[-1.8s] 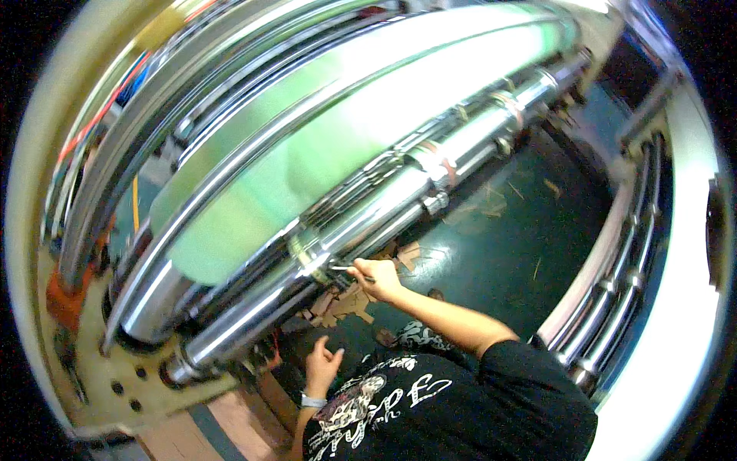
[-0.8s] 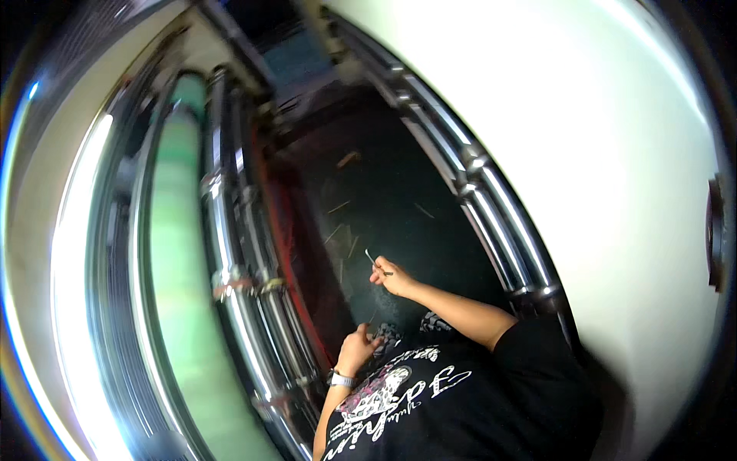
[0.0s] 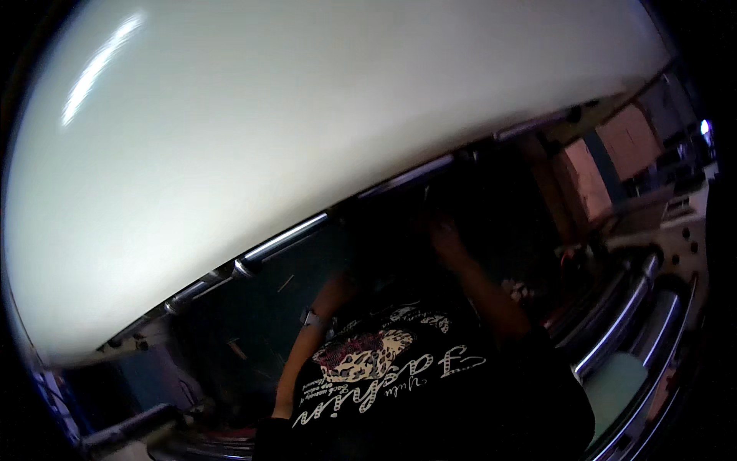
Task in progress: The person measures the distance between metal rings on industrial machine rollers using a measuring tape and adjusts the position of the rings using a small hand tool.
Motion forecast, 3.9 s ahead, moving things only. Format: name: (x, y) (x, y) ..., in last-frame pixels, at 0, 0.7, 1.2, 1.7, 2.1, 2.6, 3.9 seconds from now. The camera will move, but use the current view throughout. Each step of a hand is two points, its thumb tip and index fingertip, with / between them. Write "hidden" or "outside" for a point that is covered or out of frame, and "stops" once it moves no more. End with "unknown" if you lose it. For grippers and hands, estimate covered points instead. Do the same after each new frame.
metal hex key: (428, 201) (256, 297) (209, 325) (193, 300) (191, 301) (187, 300) hidden
green tape measure: hidden hidden (238, 345) (189, 339) (193, 324) hidden hidden
left hand: (367, 288)/(355, 270) (260, 344)/(254, 336) (243, 348)/(236, 341) (189, 333)/(190, 328) (181, 303)/(184, 302) (179, 301)/(182, 300) (160, 320)/(163, 310)
right hand: (423, 222)/(415, 218) (267, 306)/(267, 307) (212, 326)/(213, 322) (203, 302)/(196, 298) (200, 303)/(193, 299) (193, 302)/(187, 298) (186, 315)/(189, 306)

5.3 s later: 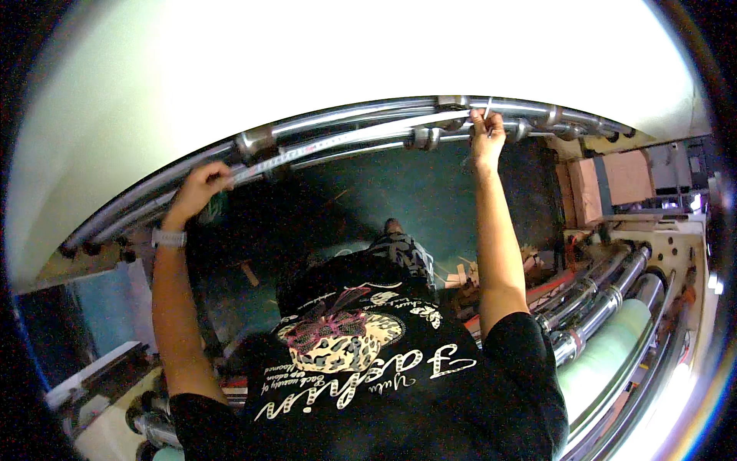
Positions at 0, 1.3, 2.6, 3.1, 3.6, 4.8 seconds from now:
metal hex key: (487, 113) (486, 128) (490, 124) stops
green tape measure: (213, 205) hidden (260, 169) (259, 165) (257, 162) (243, 169)
metal roller ring with brown collar: (256, 143) (273, 144) (289, 120) (290, 118) (291, 117) (285, 124)
left hand: (232, 181)/(230, 181) (262, 164)/(252, 120) (284, 148)/(274, 94) (284, 147)/(276, 91) (283, 144)/(276, 88) (278, 150)/(272, 100)
right hand: (475, 113)/(477, 117) (481, 109)/(483, 115) stops

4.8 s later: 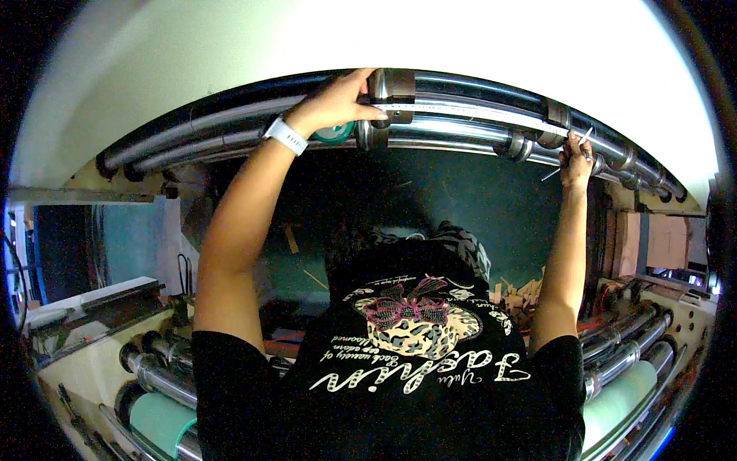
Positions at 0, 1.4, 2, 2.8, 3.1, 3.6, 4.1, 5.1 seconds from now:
left hand: (381, 119)/(384, 68) (385, 124)/(379, 64) (384, 125)/(378, 64) (366, 103)/(362, 107) (365, 104)/(363, 108) (367, 105)/(365, 109) (385, 123)/(373, 81) (388, 122)/(380, 71)

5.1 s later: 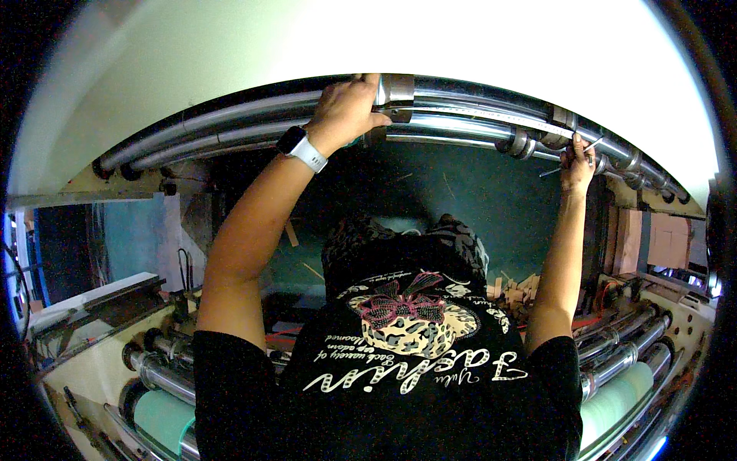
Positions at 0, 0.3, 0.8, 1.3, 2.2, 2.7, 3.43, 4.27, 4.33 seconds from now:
metal hex key: (578, 152) (576, 151) (577, 151) (579, 151) (585, 150) (583, 150) (584, 150) (442, 144) (442, 144)
green tape measure: hidden (316, 133) (323, 129) (325, 126) (316, 132) (323, 132) (327, 130) (324, 229) (325, 234)
left hand: (386, 119)/(378, 65) (359, 117)/(354, 97) (363, 103)/(359, 107) (364, 102)/(360, 106) (358, 107)/(356, 110) (363, 105)/(359, 108) (366, 104)/(363, 107) (340, 214)/(342, 205) (330, 225)/(332, 213)
right hand: (576, 134)/(576, 139) (574, 133)/(574, 141) (576, 135)/(576, 138) (577, 135)/(576, 139) (574, 134)/(573, 139) (579, 134)/(576, 140) (579, 134)/(576, 142) (448, 141)/(431, 134) (444, 137)/(430, 133)

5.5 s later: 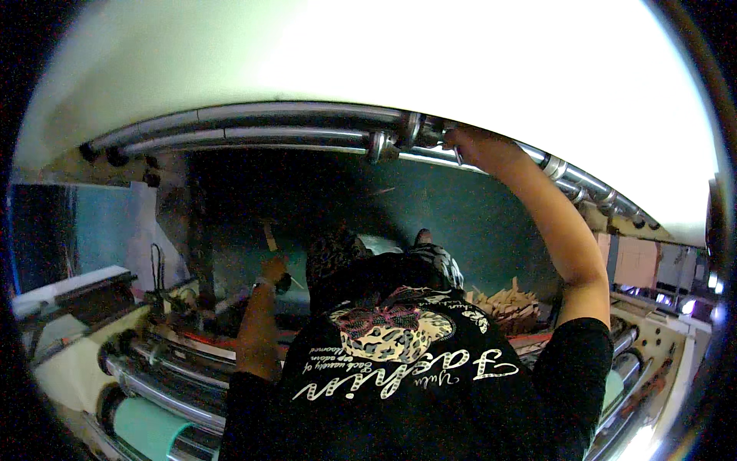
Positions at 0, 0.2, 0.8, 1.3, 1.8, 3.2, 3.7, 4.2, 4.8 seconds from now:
metal hex key: (455, 150) (457, 178) (439, 188) (444, 174) (402, 177) (385, 192) (394, 204) (428, 200) (417, 173)
green tape measure: (282, 282) (268, 272) (238, 274) (260, 258) (217, 273) (234, 264) (224, 280) (252, 288) (328, 235)
left hand: (288, 255)/(283, 253) (278, 246)/(273, 241) (256, 253)/(249, 245) (279, 234)/(271, 228) (227, 263)/(229, 250) (258, 242)/(247, 242) (235, 269)/(228, 260) (265, 259)/(259, 256) (342, 218)/(332, 214)
right hand: (454, 133)/(453, 122) (455, 177)/(455, 176) (440, 179)/(435, 184) (445, 179)/(441, 189) (404, 163)/(395, 166) (396, 160)/(379, 176) (400, 160)/(390, 182) (411, 166)/(408, 184) (421, 174)/(421, 184)

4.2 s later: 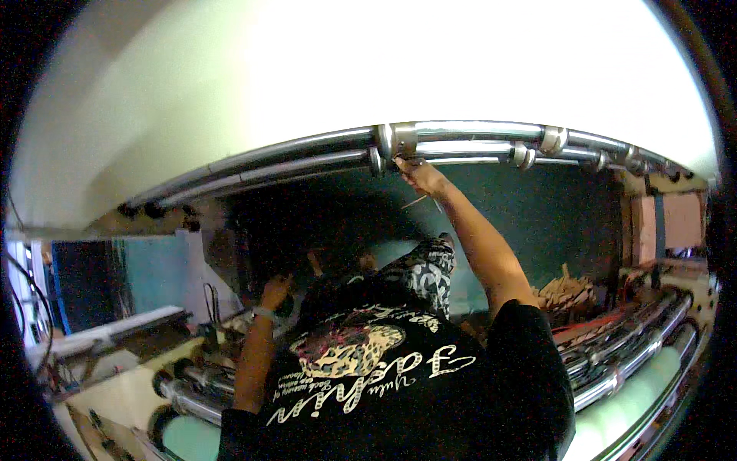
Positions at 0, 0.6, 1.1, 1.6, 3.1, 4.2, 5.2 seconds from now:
metal hex key: (424, 188) (410, 165) (404, 179) (455, 181) (545, 161) stops
green tape measure: (283, 303) (335, 240) (385, 199) (383, 206) (355, 179) (357, 189) (354, 181)
left hand: (292, 276)/(288, 274) (343, 221)/(338, 221) (392, 207)/(380, 188) (400, 219)/(397, 192) (374, 156)/(370, 151) (387, 176)/(373, 153) (383, 162)/(371, 148)
right hand: (395, 158)/(402, 177) (412, 165)/(419, 175) (400, 192)/(402, 190) (444, 192)/(445, 188) (541, 148)/(542, 154) stops

